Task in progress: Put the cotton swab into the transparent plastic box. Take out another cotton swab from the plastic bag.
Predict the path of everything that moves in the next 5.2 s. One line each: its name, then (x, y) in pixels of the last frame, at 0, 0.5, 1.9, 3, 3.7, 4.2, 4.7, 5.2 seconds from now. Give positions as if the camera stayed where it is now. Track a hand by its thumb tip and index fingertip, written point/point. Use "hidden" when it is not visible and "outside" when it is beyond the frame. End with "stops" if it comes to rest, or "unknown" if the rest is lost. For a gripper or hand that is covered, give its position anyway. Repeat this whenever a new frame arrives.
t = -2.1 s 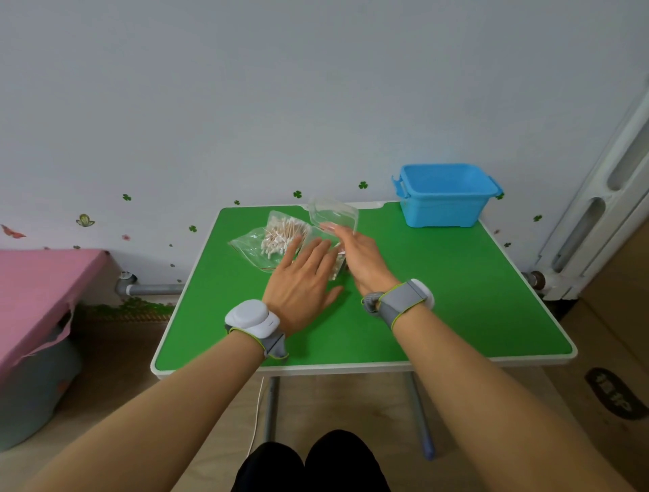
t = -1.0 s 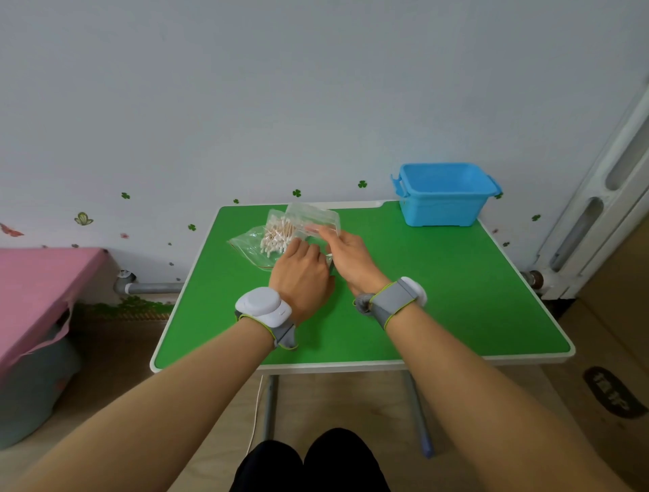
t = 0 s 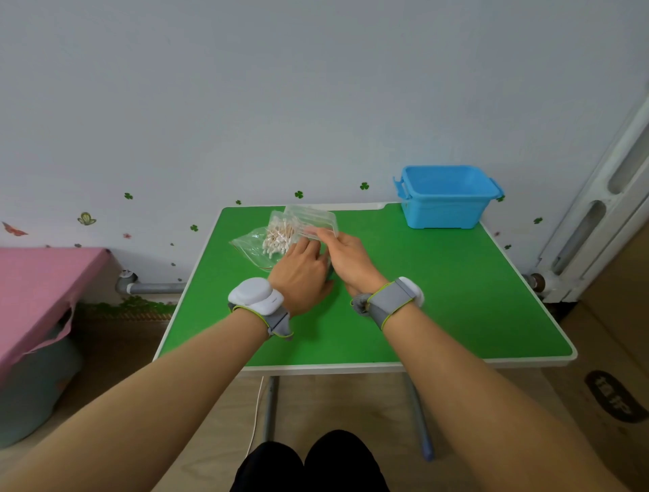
transparent plastic swab box with hinged lid: (318, 241) (321, 245) (331, 261) (338, 259) stops
left hand: (335, 274)/(326, 252) (338, 273)/(324, 260) (337, 270)/(321, 248) (326, 271)/(305, 243) (256, 267)/(250, 251) (243, 268)/(239, 252) (244, 270)/(242, 252) (247, 256)/(261, 252)
right hand: (314, 230)/(303, 230) (316, 231)/(302, 230) (341, 226)/(331, 235) (356, 226)/(362, 246) (300, 224)/(296, 225) (260, 261)/(260, 252) (265, 259)/(275, 250) (259, 240)/(260, 246)

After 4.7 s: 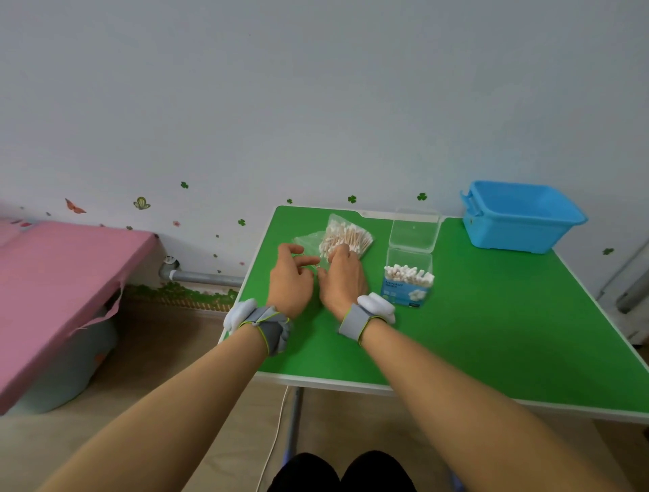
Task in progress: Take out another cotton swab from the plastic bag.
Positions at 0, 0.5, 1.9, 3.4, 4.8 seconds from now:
clear plastic bag of cotton swabs: (339, 240) (332, 240) (327, 257) stops
left hand: (303, 273)/(303, 254) (313, 260)/(326, 257) (325, 270)/(313, 281) (325, 269)/(331, 268) (326, 270)/(335, 272)
right hand: (325, 264)/(335, 256) (329, 245)/(328, 252) (339, 287)/(328, 268) (332, 254)/(327, 255) (323, 261)/(324, 262)

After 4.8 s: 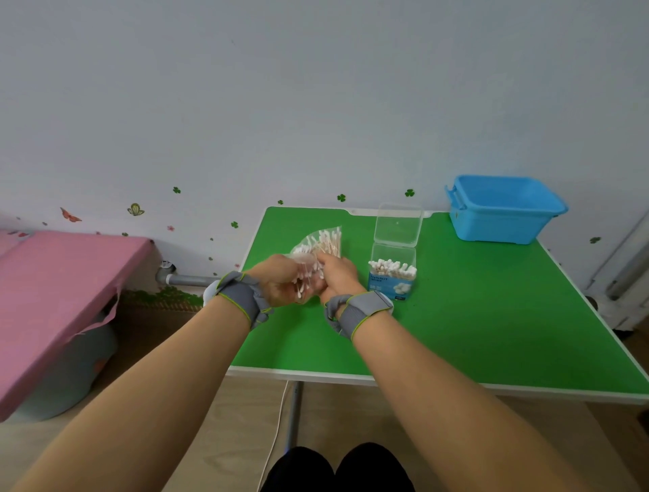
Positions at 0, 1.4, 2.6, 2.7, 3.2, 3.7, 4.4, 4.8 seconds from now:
clear plastic bag of cotton swabs: (317, 252) (325, 245) (335, 241) stops
bunch of cotton swabs: (309, 276) (310, 261) (310, 265) (309, 275) (319, 279) stops
single cotton swab: hidden hidden hidden hidden (308, 299) (303, 298) (293, 318) (288, 326)
left hand: (313, 267)/(321, 269) (318, 266)/(315, 266) (322, 275)/(318, 283) (317, 277)/(317, 285) (312, 271)/(320, 274) (313, 282)/(312, 280) (293, 288)/(291, 291) (290, 318)/(280, 310)
right hand: (311, 258)/(312, 260) (324, 245)/(315, 253) (307, 243)/(305, 274) (298, 252)/(303, 275) (303, 264)/(304, 267) (305, 269)/(297, 266) (311, 262)/(314, 263) (310, 266)/(311, 267)

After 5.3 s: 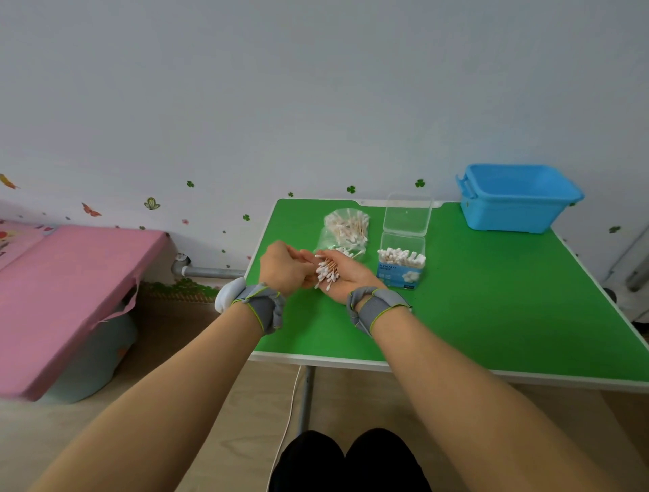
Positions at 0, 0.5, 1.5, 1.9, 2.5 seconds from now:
bunch of cotton swabs: (328, 270) (329, 268) (348, 287) stops
single cotton swab: hidden hidden (337, 256) (334, 255) (328, 287)
left hand: (316, 267)/(301, 261) (318, 275)/(314, 277) (325, 253)/(330, 249) (326, 260)/(325, 259) (328, 288)/(326, 290)
right hand: (314, 253)/(311, 254) (319, 251)/(317, 253) (326, 278)/(331, 280) (326, 281)/(327, 284) (324, 275)/(331, 284)

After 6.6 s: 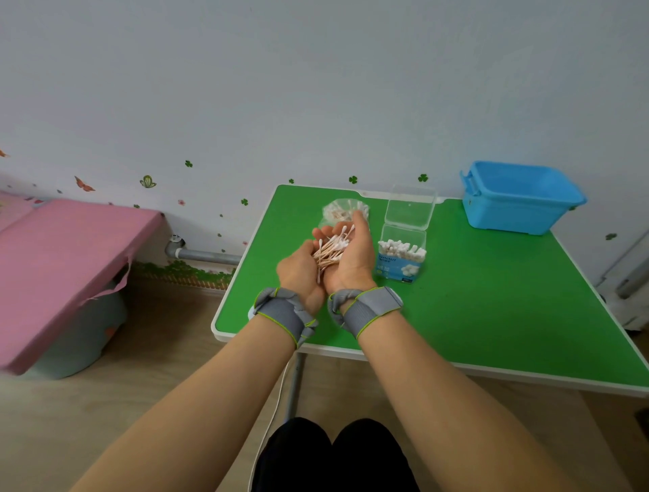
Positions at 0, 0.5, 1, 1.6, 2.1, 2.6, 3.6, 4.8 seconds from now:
left hand: (321, 247)/(324, 248) (314, 241)/(326, 241) (309, 241)/(325, 256) (300, 237)/(303, 258) (317, 245)/(317, 261) (309, 236)/(312, 249) (309, 236)/(313, 249) (331, 218)/(329, 236)

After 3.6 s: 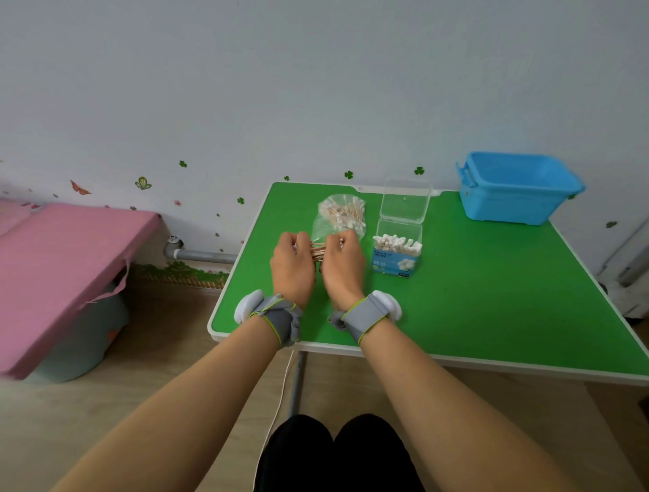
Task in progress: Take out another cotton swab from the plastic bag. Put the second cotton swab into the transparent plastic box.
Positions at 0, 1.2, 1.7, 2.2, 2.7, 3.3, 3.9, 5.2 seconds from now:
bunch of cotton swabs: (318, 252) (327, 241) (358, 221) (380, 208) (384, 214) (382, 220) (386, 229) (391, 237)
left hand: (303, 233)/(308, 246) (325, 214)/(323, 233) (351, 197)/(350, 215) (372, 182)/(370, 197) (378, 188)/(374, 202) (379, 193)/(369, 206) (394, 208)/(379, 214) (389, 231)/(392, 211)
right hand: (335, 236)/(330, 244) (352, 225)/(342, 240) (382, 202)/(372, 224) (428, 204)/(409, 219) (420, 210)/(404, 228) (413, 216)/(394, 241) (417, 217)/(397, 242) (411, 222)/(394, 239)

